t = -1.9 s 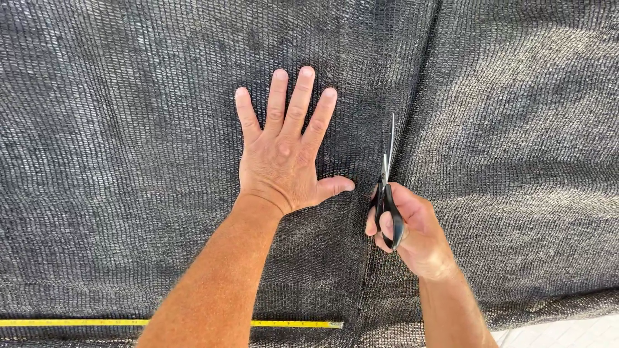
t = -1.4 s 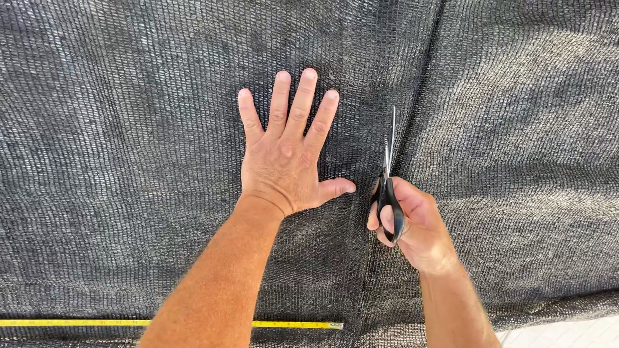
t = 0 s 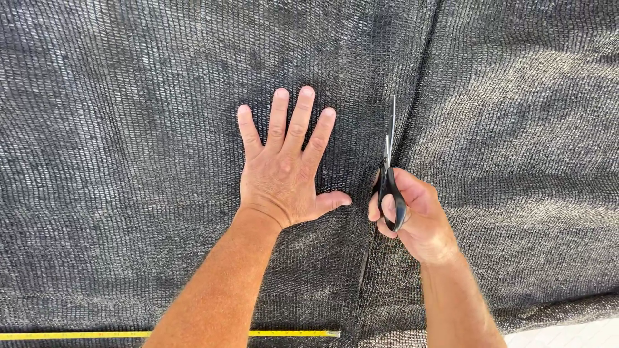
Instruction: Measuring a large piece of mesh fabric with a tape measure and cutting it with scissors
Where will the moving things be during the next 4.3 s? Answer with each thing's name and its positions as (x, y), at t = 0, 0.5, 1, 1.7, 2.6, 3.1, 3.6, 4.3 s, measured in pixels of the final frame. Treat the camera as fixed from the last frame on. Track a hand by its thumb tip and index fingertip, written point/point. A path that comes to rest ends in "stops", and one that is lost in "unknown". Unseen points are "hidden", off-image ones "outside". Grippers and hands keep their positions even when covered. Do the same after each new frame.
black-handled scissors: (387, 167) (389, 159) (389, 151) (392, 138) (394, 119) (395, 109) (398, 96) (401, 84)
right hand: (385, 201)/(371, 192) (383, 195)/(372, 187) (382, 187)/(373, 180) (384, 175)/(375, 168) (385, 154)/(376, 150) (385, 146)/(375, 137) (387, 133)/(380, 128) (389, 121)/(385, 119)

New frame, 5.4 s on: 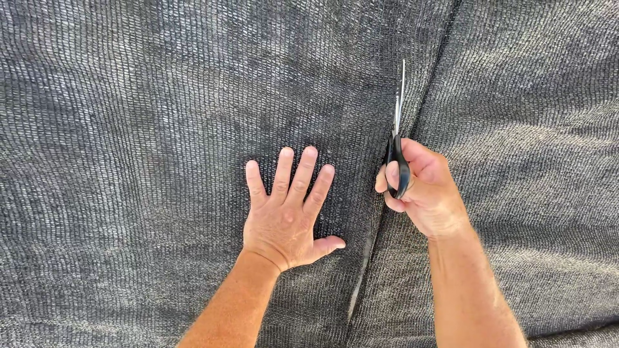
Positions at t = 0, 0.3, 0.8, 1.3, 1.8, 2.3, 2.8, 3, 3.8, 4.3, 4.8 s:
black-handled scissors: (397, 134) (398, 125) (402, 111) (404, 98) (406, 88) (407, 80) (409, 69) (412, 58) (414, 40) (419, 26) (422, 10)
right hand: (384, 167)/(380, 160) (388, 154)/(381, 151) (390, 146)/(383, 135) (394, 131)/(387, 129) (395, 138)/(397, 131) (395, 111)/(391, 113) (397, 121)/(407, 117) (397, 89)/(408, 102) (396, 74)/(411, 88) (398, 64)/(408, 71) (400, 46)/(413, 56)

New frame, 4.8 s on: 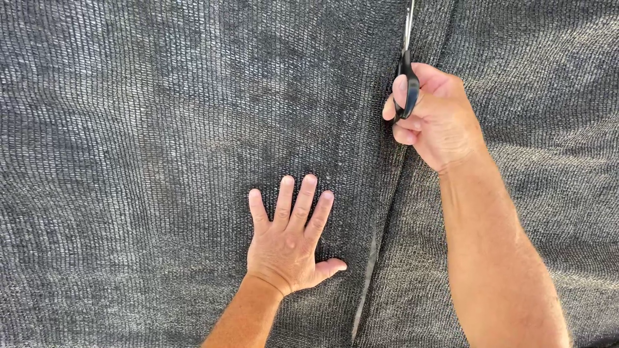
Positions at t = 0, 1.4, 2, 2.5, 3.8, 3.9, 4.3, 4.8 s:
black-handled scissors: (406, 51) (412, 17) (410, 15) (408, 12) (405, 25) (404, 27) (401, 38) (407, 17)
left hand: (345, 268)/(329, 193) (346, 270)/(329, 194) (344, 270)/(327, 196) outside (380, 21)/outside (380, 22)/outside (378, 25)/outside (377, 27)/outside
right hand: (388, 83)/(401, 91) (393, 41)/(410, 59) (393, 44)/(407, 58) (393, 46)/(400, 56) (398, 50)/(383, 65) (396, 51)/(381, 66) (390, 65)/(383, 75) (399, 44)/(384, 54)

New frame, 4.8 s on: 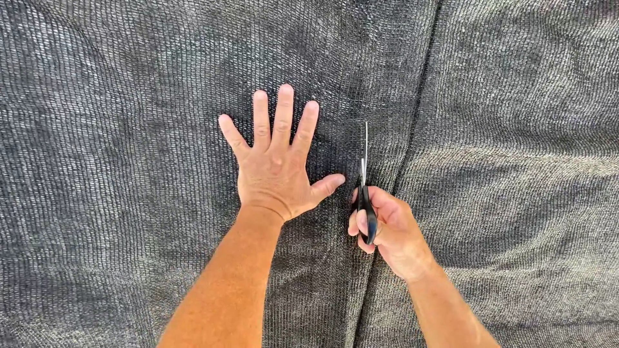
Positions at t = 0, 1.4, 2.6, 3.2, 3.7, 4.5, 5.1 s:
black-handled scissors: (363, 186) (367, 165) (371, 138) (373, 128) (374, 113) (376, 99) (378, 91)
right hand: (355, 217)/(348, 205) (355, 197)/(348, 184) (362, 167)/(351, 159) (364, 158)/(352, 148) (364, 145)/(355, 137) (372, 127)/(355, 123) (370, 121)/(355, 116)

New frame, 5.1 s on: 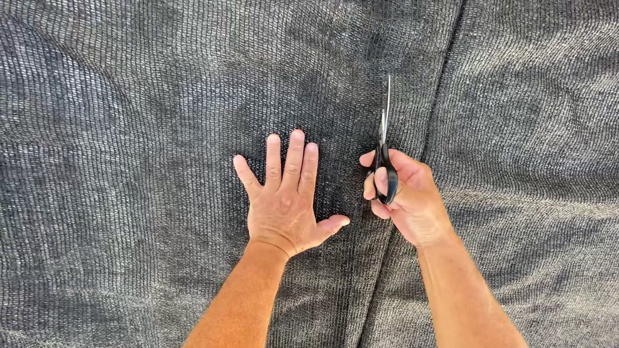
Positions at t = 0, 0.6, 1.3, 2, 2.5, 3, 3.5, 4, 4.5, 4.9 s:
black-handled scissors: (383, 143) (388, 130) (392, 112) (389, 100) (395, 104) (391, 106) (386, 106) (388, 109) (387, 113) (390, 118)
left hand: (349, 220)/(312, 143) (350, 220)/(312, 144) (349, 221)/(312, 146) (349, 221)/(312, 145) (351, 222)/(314, 146) (352, 221)/(315, 148) (345, 216)/(309, 148) outside outside outside
right hand: (374, 173)/(361, 162) (378, 160)/(366, 151) (381, 138)/(369, 134) (372, 131)/(368, 122) (382, 141)/(371, 126) (379, 133)/(369, 128) (377, 131)/(362, 128) (383, 130)/(364, 131) (388, 130)/(363, 131) (399, 131)/(364, 144)

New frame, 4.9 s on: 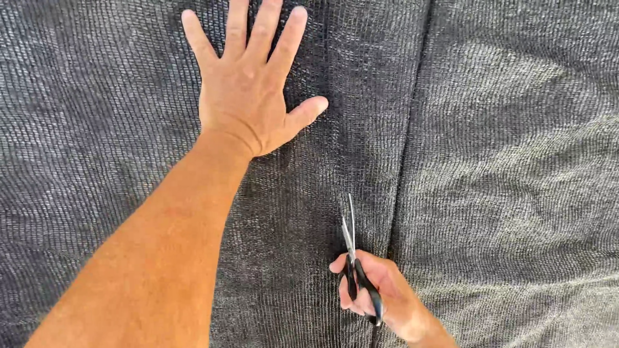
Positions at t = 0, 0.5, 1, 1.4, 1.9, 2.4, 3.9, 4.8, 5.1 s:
black-handled scissors: (351, 256) (349, 243) (349, 241) (351, 231) (352, 221) (352, 221) (353, 191) stops
left hand: (328, 102)/(298, 12) (320, 91)/(292, 2) (319, 93)/(292, 1) (320, 95)/(292, 2) (322, 96)/(289, 4) (320, 93)/outside (318, 90)/(277, 1) stops
right hand: (356, 292)/(332, 273) (355, 280)/(328, 258) (351, 282)/(330, 259) (355, 270)/(332, 249) (356, 260)/(332, 239) (356, 260)/(333, 240) (356, 229)/(334, 210) stops

